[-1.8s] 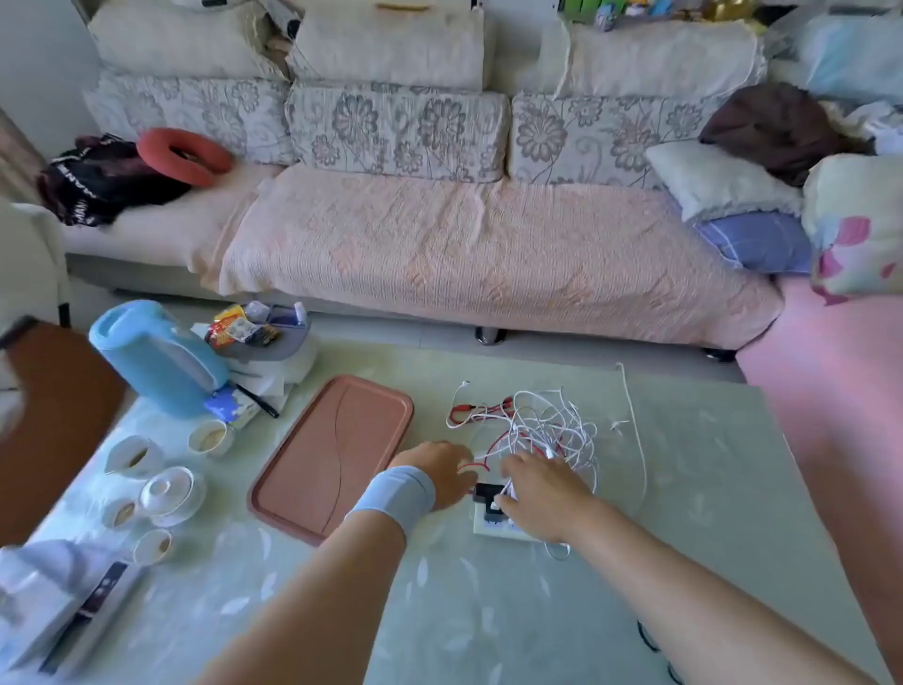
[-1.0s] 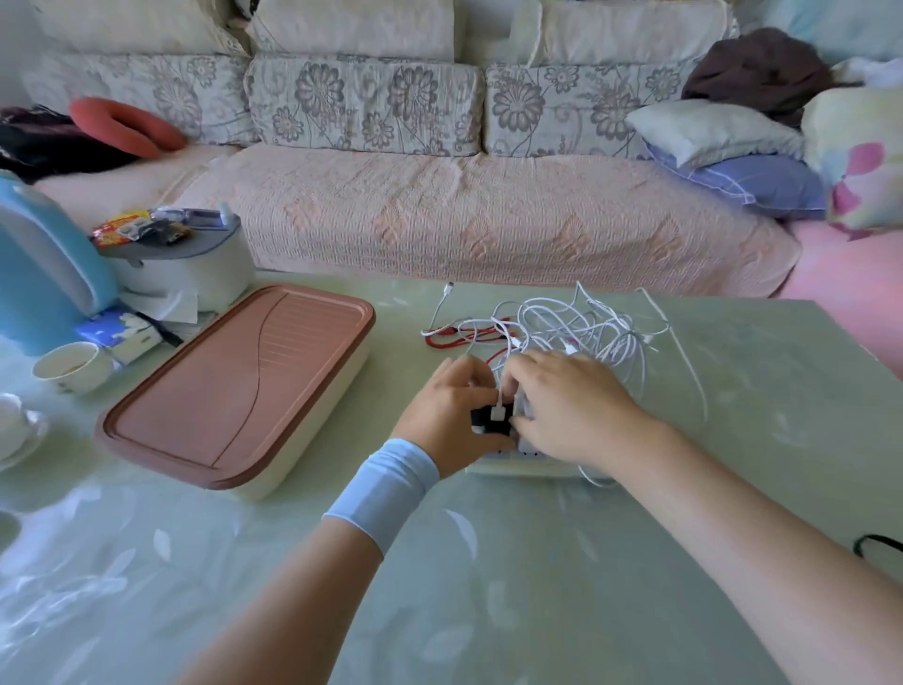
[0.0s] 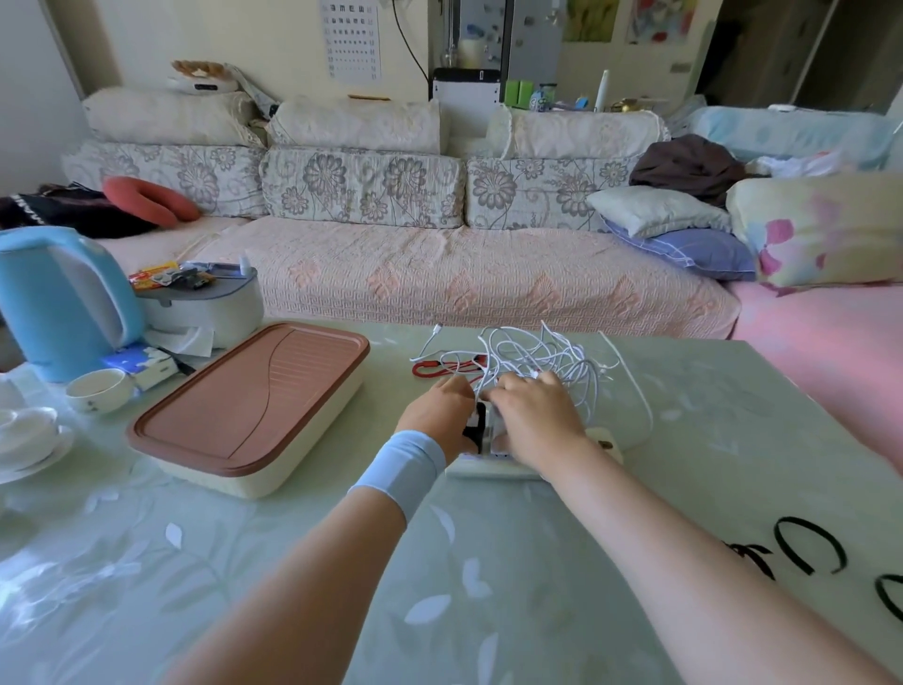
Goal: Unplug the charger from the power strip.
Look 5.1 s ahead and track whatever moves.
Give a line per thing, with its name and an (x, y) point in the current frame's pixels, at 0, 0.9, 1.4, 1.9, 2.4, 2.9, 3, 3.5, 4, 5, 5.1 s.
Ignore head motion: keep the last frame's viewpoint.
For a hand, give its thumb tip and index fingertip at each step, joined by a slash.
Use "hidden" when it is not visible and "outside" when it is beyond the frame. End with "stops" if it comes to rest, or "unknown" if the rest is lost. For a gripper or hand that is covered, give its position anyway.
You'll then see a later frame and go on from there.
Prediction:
small black charger with white cable: (474, 428) (411, 486) (337, 559) (338, 534) (338, 534) (278, 550) (249, 568) (264, 563) (277, 559) stops
cream box with brown lid: (254, 403) (254, 403) (254, 403) (262, 395) (279, 368) stops
left hand: (477, 444)/(470, 410) (428, 464)/(414, 462) (337, 555)/(349, 531) (246, 482)/(250, 434) (299, 431)/(289, 391) (328, 452)/(340, 455) (259, 461)/(275, 454) (360, 432)/(372, 417) (482, 435)/(474, 394) (476, 427)/(477, 417) (476, 430)/(476, 417)
right hand: (497, 437)/(490, 406) (418, 539)/(393, 523) (403, 488)/(415, 447) (437, 475)/(401, 472) (438, 473)/(415, 479) (409, 464)/(382, 436) (421, 471)/(397, 443) (478, 446)/(457, 429) (491, 442)/(495, 380) (493, 455)/(498, 401) (494, 456)/(497, 401)

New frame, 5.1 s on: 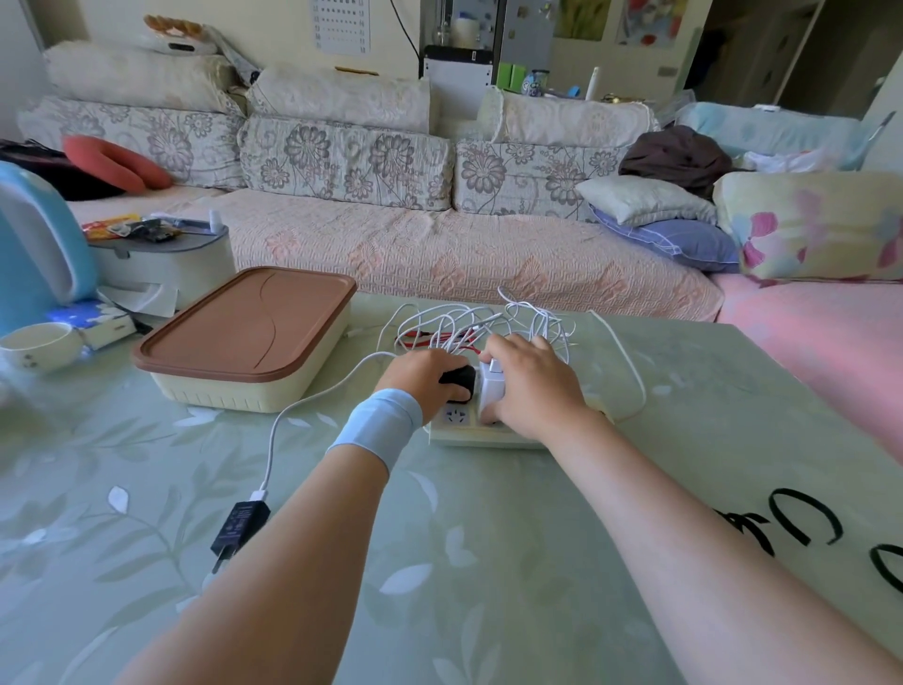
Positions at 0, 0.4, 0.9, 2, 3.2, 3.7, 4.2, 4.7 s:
small black charger with white cable: (240, 527) (240, 527) hidden (286, 477) hidden (220, 468) stops
black charger with red cable: (457, 383) (456, 382) (448, 313) (381, 519) hidden (225, 512) stops
left hand: (464, 393)/(464, 381) (463, 393)/(460, 387) (461, 328)/(468, 302) (279, 496)/(305, 477) (323, 476)/(331, 454) (494, 398)/(508, 384) (521, 401)/(537, 378) (514, 395)/(538, 378)
right hand: (482, 420)/(487, 361) (480, 418)/(485, 361) (495, 411)/(490, 362) (366, 527)/(376, 482) (401, 451)/(372, 451) (579, 407)/(572, 401) (530, 413)/(549, 396) (534, 400)/(560, 393)

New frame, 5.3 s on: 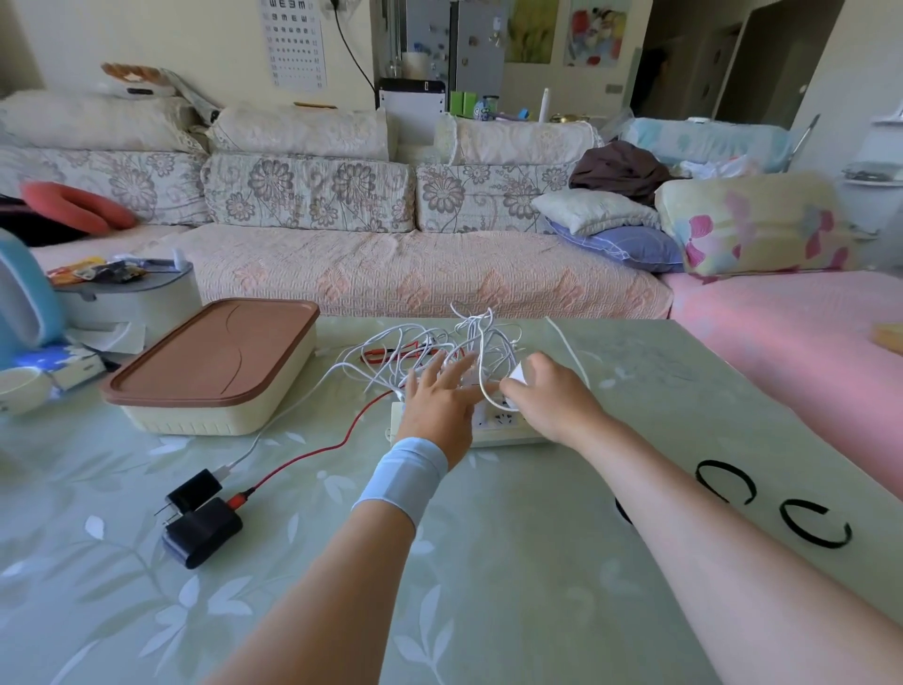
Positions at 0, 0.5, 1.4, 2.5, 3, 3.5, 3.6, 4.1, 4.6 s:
rounded white charger: (519, 376) (425, 438) (275, 556) (236, 534) stops
white 90W charger: (474, 397) (474, 397) (474, 397) (473, 386) (474, 389) (476, 385) (477, 383) (475, 381) (473, 363)
left hand: (460, 407)/(489, 393) (424, 428)/(416, 429) (296, 534)/(274, 534) (420, 387)/(426, 359) (449, 382)/(442, 367) (443, 383)/(438, 366) (443, 382)/(438, 366) (444, 383)/(438, 368) (445, 387)/(438, 351)
right hand: (505, 379)/(528, 384) (425, 382)/(419, 444) (287, 514)/(272, 530) (456, 395)/(473, 363) (459, 401)/(471, 369) (454, 391)/(471, 363) (456, 389)/(470, 361) (462, 377)/(469, 368) (466, 341)/(469, 343)

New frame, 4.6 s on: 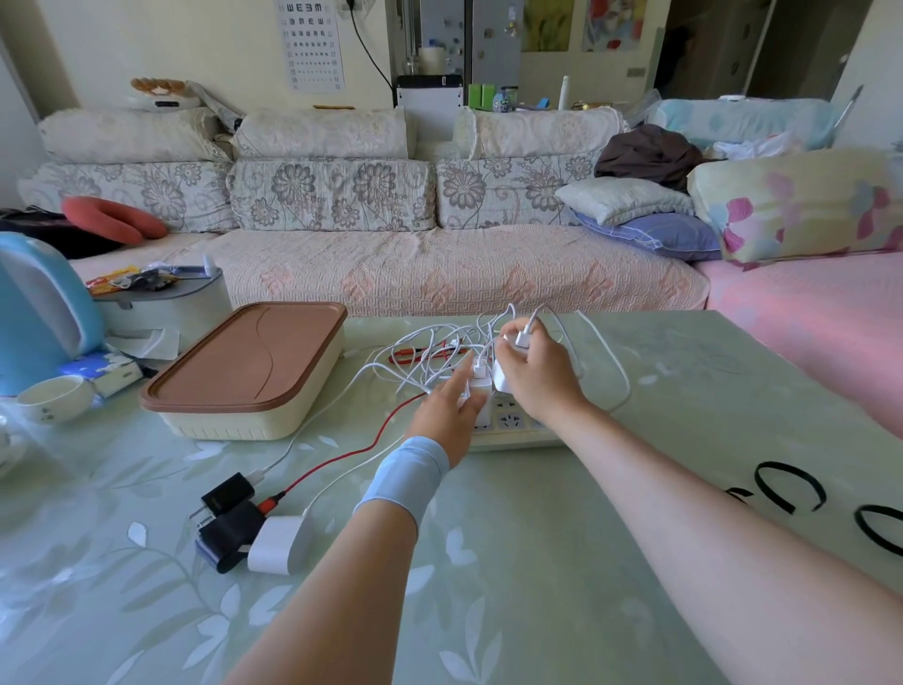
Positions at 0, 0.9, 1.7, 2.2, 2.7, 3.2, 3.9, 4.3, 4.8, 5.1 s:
white 90W charger: (508, 362) (377, 546) (333, 551) (307, 554) stops
white 120W charger: (480, 400) (480, 400) (476, 382) (477, 382) (475, 358) (486, 344) (556, 545) (555, 582) (544, 563) (544, 563)
thick white charging cable: hidden hidden hidden (502, 318) (501, 308) (505, 287) (501, 417) (449, 466) (455, 434) (432, 388)
left hand: (481, 388)/(471, 351) (391, 575)/(414, 518) (437, 432)/(437, 405) (454, 416)/(456, 392) (450, 416)/(457, 397) (435, 425)/(457, 406) (447, 463)/(459, 436) (448, 398)/(459, 404) (492, 399)/(464, 457) (412, 365)/(431, 388)
right hand: (501, 339)/(504, 341) (489, 468)/(483, 419) (469, 396)/(489, 368) (454, 400)/(477, 361) (463, 370)/(479, 348) (469, 368)/(480, 326) (496, 501)/(507, 496) (504, 619)/(516, 534) (489, 444)/(466, 389) (476, 439)/(470, 440)

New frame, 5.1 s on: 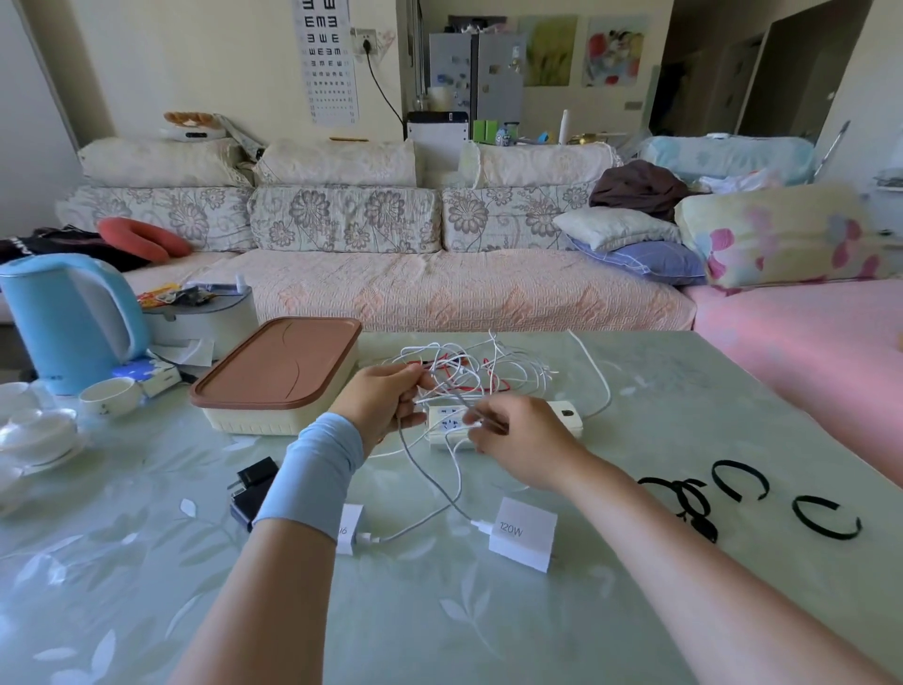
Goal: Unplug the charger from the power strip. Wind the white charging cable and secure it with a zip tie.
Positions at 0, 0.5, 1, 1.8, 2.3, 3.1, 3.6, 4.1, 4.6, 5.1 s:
white 120W charger: (523, 534) (523, 534) (523, 534) (523, 534) (523, 534) (523, 534) (523, 534) (523, 534) (510, 555) (526, 586)
thick white charging cable: (437, 388) (451, 392) (468, 388) (480, 407) hidden hidden hidden (448, 494) (444, 500) (417, 519)
bunch of black cable ties: (684, 503) (684, 503) (684, 503) (684, 503) (684, 503) (640, 448) (608, 457) (605, 447) stops
left hand: (422, 369)/(437, 387) (409, 351)/(407, 371) (467, 377)/(455, 410) (457, 414)/(506, 391) (679, 493)/(681, 446) (628, 470)/(632, 444) (539, 416)/(561, 407) (444, 395)/(421, 352) (430, 501)/(427, 498) (398, 449)/(400, 431)
right hand: (472, 430)/(467, 430) (514, 415)/(512, 429) (465, 393)/(486, 422) (468, 424)/(479, 452) (706, 455)/(684, 454) (665, 458)/(645, 454) (633, 433)/(595, 416) (483, 407)/(469, 391) (440, 522)/(441, 498) (490, 504)/(484, 513)

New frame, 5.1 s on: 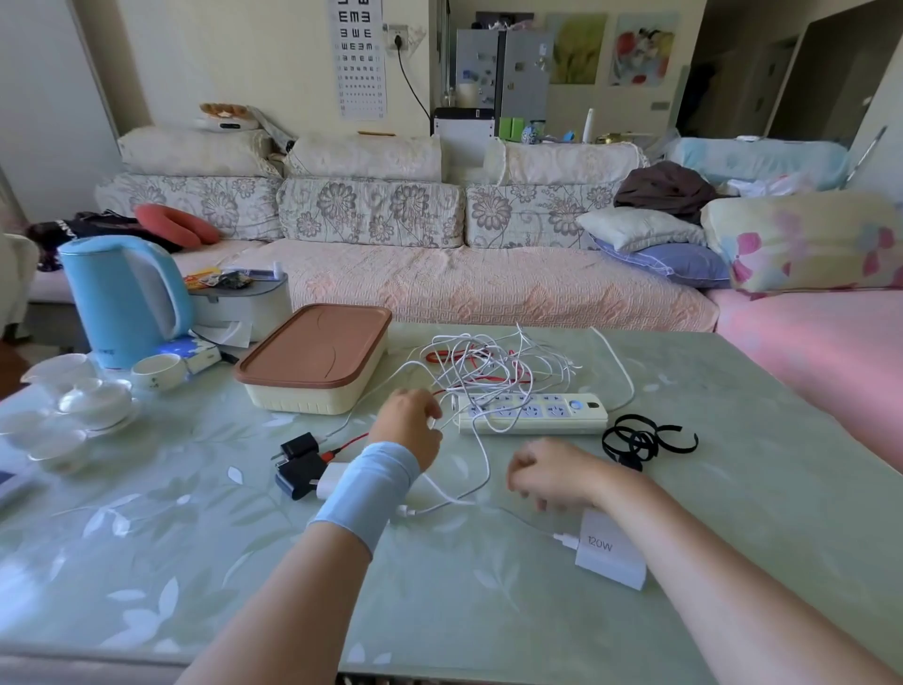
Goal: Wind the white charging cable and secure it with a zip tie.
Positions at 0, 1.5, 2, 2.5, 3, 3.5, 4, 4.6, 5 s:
thick white charging cable: (451, 494) (430, 372) (419, 374) (447, 392) (401, 328) (436, 374) (450, 402) (400, 335) (443, 357)
left hand: (435, 429)/(436, 411) (436, 349)/(412, 372) (395, 327)/(370, 354) (399, 385)/(453, 350) (350, 303)/(347, 347) (412, 374)/(456, 357) (453, 385)/(411, 416) (332, 345)/(331, 356) (440, 363)/(429, 383)
right hand: (521, 484)/(515, 492) (447, 391)/(432, 378) (455, 448)/(457, 459) (468, 393)/(475, 403) (500, 374)/(487, 371) (439, 397)/(439, 415) (443, 416)/(458, 425) (476, 351)/(464, 345) (448, 355)/(461, 338)

